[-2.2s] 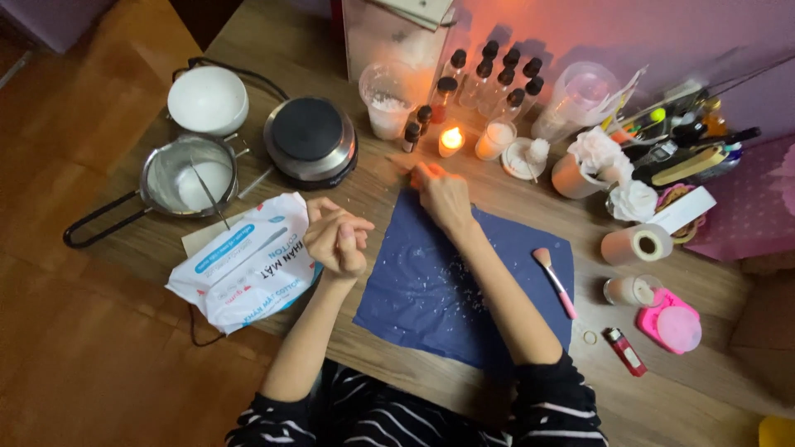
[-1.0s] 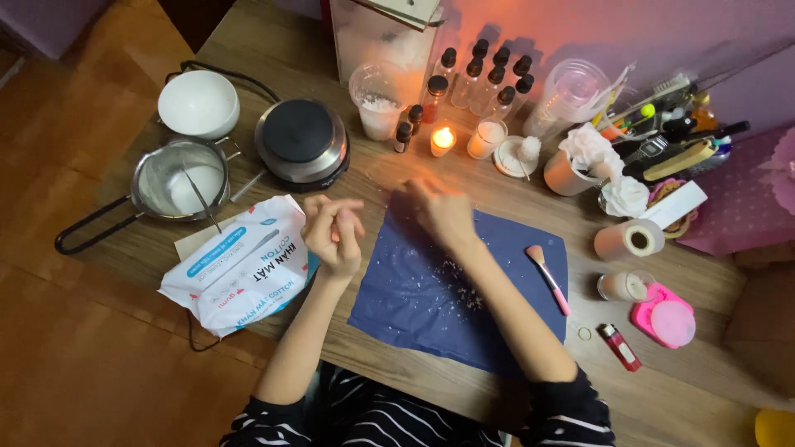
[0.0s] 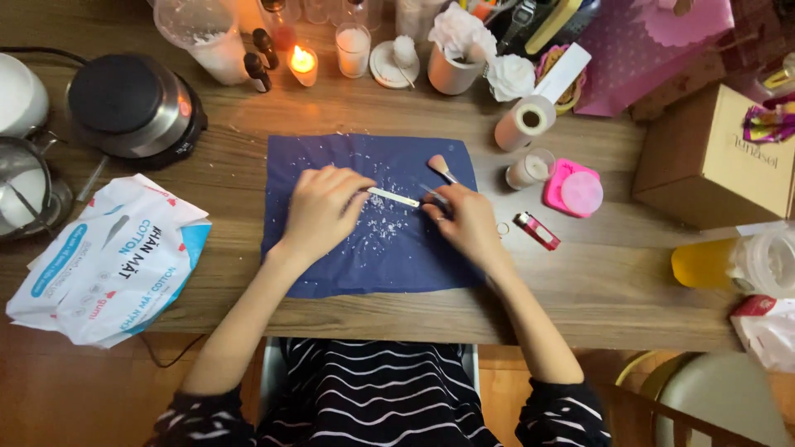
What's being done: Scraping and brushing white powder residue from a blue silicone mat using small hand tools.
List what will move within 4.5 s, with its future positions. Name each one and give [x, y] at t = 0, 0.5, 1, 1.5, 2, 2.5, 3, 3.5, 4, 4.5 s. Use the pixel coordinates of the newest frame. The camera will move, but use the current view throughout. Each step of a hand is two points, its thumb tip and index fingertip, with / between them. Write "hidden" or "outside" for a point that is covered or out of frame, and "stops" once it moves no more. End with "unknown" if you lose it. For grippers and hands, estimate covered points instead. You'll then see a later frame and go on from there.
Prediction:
pink-handled makeup brush: [452, 180] [452, 180] [452, 180] [452, 180] [452, 180] [452, 180] [452, 180] [452, 180] [462, 186] [404, 206]
flat metal scraper blade: [394, 197] [390, 197] [389, 202] [391, 196] [394, 189] [394, 168] [398, 168] [355, 139] [373, 175] [385, 189]
long thin metal carving tool: [452, 211] [432, 198] [427, 202] [430, 200] [436, 195] [421, 189] [429, 179] [465, 235] [464, 212] [464, 212]
left hand: [362, 196]/[368, 186] [370, 189]/[368, 188] [372, 196]/[363, 198] [368, 188]/[365, 186] [372, 186]/[369, 184] [407, 210]/[403, 205] [384, 193]/[383, 195] [340, 169]/[339, 170] [350, 183]/[348, 189] [358, 191]/[357, 198]
right hand: [426, 208]/[432, 203] [417, 210]/[422, 204] [416, 213]/[421, 205] [419, 204]/[424, 200] [423, 200]/[430, 196] [405, 195]/[404, 199] [406, 199]/[405, 189] [454, 228]/[465, 229] [465, 195]/[480, 192] [403, 209]/[408, 208]

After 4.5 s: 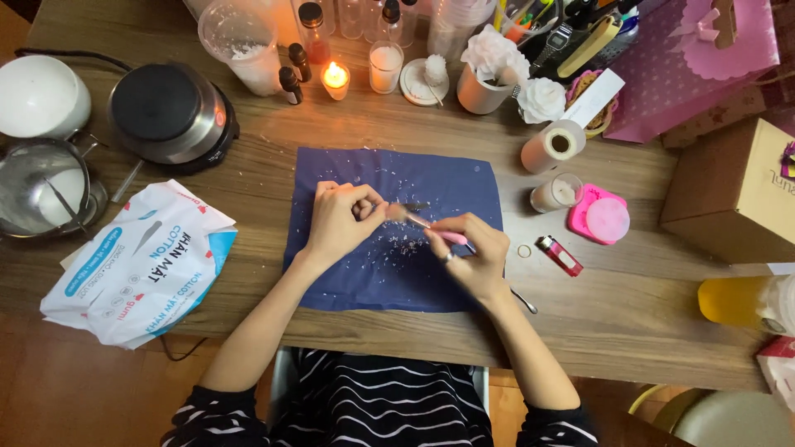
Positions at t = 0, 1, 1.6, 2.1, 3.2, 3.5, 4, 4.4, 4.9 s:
pink-handled makeup brush: [427, 226] [476, 210] [458, 209] [484, 206] [490, 208] [494, 203] [502, 207] [456, 229] [517, 224]
flat metal scraper blade: [409, 207] [401, 205] [402, 211] [405, 210] [424, 239] [429, 229] [422, 213] [404, 208] [394, 201]
left hand: [382, 207]/[380, 214] [380, 204]/[375, 213] [380, 205]/[378, 215] [381, 203]/[381, 211] [413, 244]/[417, 251] [409, 242]/[416, 249] [399, 214]/[395, 224] [383, 203]/[381, 210] [375, 196]/[373, 205]
right hand: [426, 229]/[431, 229] [467, 208]/[467, 210] [453, 210]/[452, 209] [477, 203]/[474, 205] [487, 199]/[479, 210] [477, 200]/[478, 206] [487, 218]/[485, 214] [445, 241]/[445, 237] [506, 217]/[509, 221]

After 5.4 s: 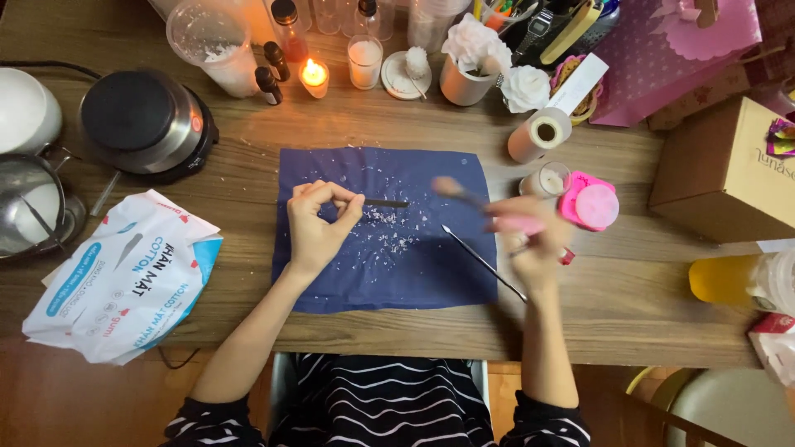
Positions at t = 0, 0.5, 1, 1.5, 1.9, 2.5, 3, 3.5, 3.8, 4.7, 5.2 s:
pink-handled makeup brush: [487, 207] [476, 229] [476, 229] [483, 227] [481, 226] [481, 226] [489, 225] [521, 212] [532, 201] [545, 200] [481, 231]
flat metal scraper blade: [383, 202] [380, 193] [414, 116] [413, 93] [409, 91] [413, 92] [412, 91] [419, 92] [410, 97] stops
long thin metal carving tool: [484, 263] [484, 263] [484, 263] [484, 263] [484, 263] [484, 263] [484, 263] [484, 263] [484, 263] [499, 286] [454, 315]
left hand: [362, 198]/[361, 206] [352, 188]/[354, 194] [382, 113]/[386, 116] [389, 100]/[390, 104] [390, 96]/[391, 101] [396, 96]/[396, 101] [390, 95]/[386, 96] [405, 109]/[406, 109] [456, 227]/[449, 230] [480, 266]/[482, 264] [439, 321]/[446, 312]
right hand: [496, 213]/[489, 219] [460, 217]/[469, 228] [457, 219]/[466, 226] [467, 220]/[477, 228] [465, 221]/[476, 229] [467, 219]/[478, 229] [474, 217]/[483, 226] [519, 199]/[524, 206] [534, 185]/[535, 188] [563, 201]/[551, 198] [488, 224]/[478, 231]

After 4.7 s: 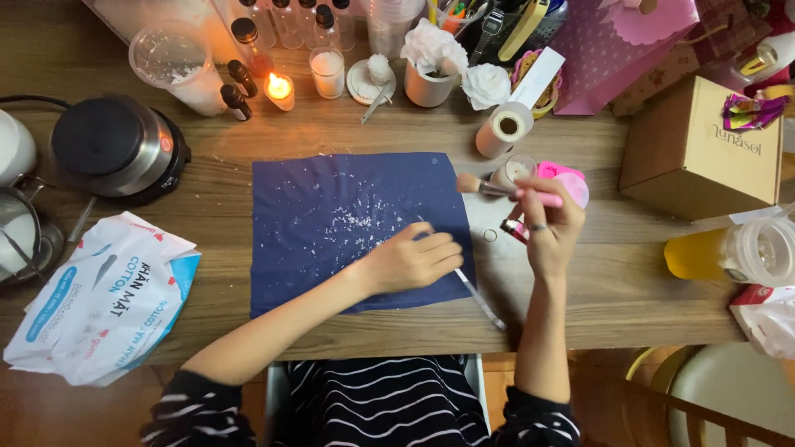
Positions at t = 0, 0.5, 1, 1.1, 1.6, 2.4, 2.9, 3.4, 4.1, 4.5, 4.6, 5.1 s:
pink-handled makeup brush: [509, 191] [447, 225] [454, 230] [441, 230] [394, 227] [405, 211] [456, 215] [403, 234] [391, 233] [420, 213] [431, 213] [435, 211]
long thin metal carving tool: [462, 276] [410, 305] [383, 250] [365, 225] [345, 216] [356, 196] [338, 183] [343, 197] [346, 191] [333, 198] [337, 197] [356, 204]
left hand: [453, 261]/[456, 258] [413, 316]/[422, 307] [380, 249]/[387, 247] [372, 231]/[375, 231] [358, 221]/[361, 221] [348, 218]/[362, 213] [339, 213]/[358, 199] [346, 213]/[364, 218] [349, 232]/[372, 207] [352, 244]/[378, 217] [353, 239]/[379, 218] [365, 241]/[381, 219]
right hand: [525, 190]/[515, 189] [453, 218]/[445, 226] [470, 214]/[457, 224] [446, 220]/[439, 225] [406, 228]/[404, 225] [414, 227]/[407, 218] [465, 198]/[453, 215] [389, 240]/[404, 238] [394, 247]/[392, 241] [428, 230]/[420, 217] [435, 232]/[427, 216] [435, 225]/[431, 217]

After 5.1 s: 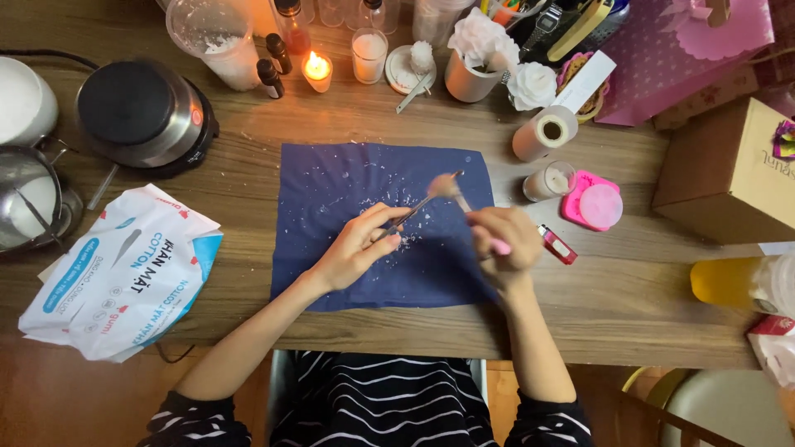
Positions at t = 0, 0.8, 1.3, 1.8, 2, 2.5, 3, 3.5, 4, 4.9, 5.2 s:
pink-handled makeup brush: [472, 215] [511, 124] [488, 134] [478, 140] [491, 122] [469, 139] [532, 197] [522, 225] [544, 237] [532, 212] [501, 231]
long thin metal carving tool: [416, 209] [384, 189] [386, 198] [387, 197] [385, 195] [364, 177] [381, 202] [415, 180] [462, 121] [473, 125] [473, 125]
left hand: [394, 237]/[411, 216] [368, 202]/[378, 201] [372, 204]/[376, 215] [373, 204]/[376, 214] [371, 203]/[375, 214] [353, 189]/[360, 183] [373, 203]/[374, 215] [402, 181]/[401, 182] [456, 121]/[458, 121] [471, 171]/[476, 161] [471, 173]/[474, 162]
right hand: [471, 230]/[465, 220] [512, 129]/[519, 128] [495, 133]/[495, 128] [477, 141]/[476, 138] [489, 130]/[490, 127] [469, 137]/[469, 133] [536, 196]/[542, 196] [517, 226]/[523, 225] [542, 242]/[541, 240] [531, 216]/[528, 207] [495, 229]/[497, 224]

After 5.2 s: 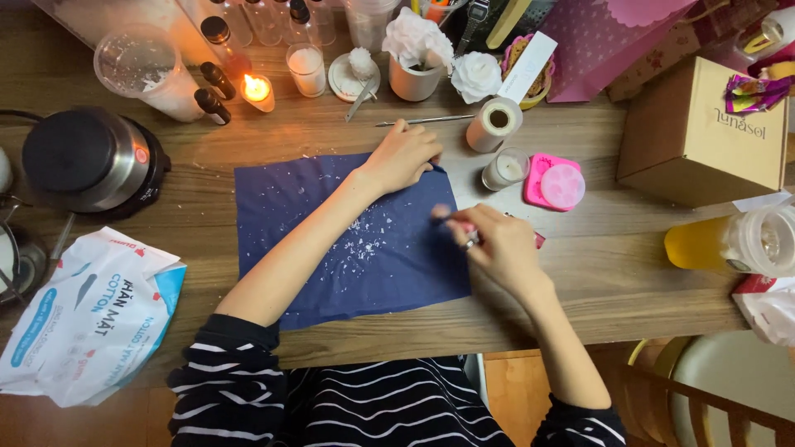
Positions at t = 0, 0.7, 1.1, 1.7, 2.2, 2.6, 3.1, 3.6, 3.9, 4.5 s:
pink-handled makeup brush: [457, 225] [427, 230] [440, 214] [440, 241] [447, 262] [362, 260] [398, 292] [386, 320] [393, 325] [410, 288]
left hand: [432, 169]/[433, 158] [424, 313]/[418, 297] [452, 335]/[441, 290] [445, 326]/[437, 290] [319, 326]/[316, 333] [271, 321]/[270, 321] [272, 321]/[273, 321] [373, 344]/[369, 323] [377, 339]/[373, 317] [375, 337]/[370, 308]
right hand: [450, 224]/[453, 218] [417, 228]/[427, 235] [434, 207]/[444, 213] [425, 229]/[434, 240] [431, 248]/[446, 263] [344, 258]/[363, 266] [385, 285]/[402, 292] [385, 318]/[389, 319] [386, 333]/[389, 331] [404, 298]/[410, 294]

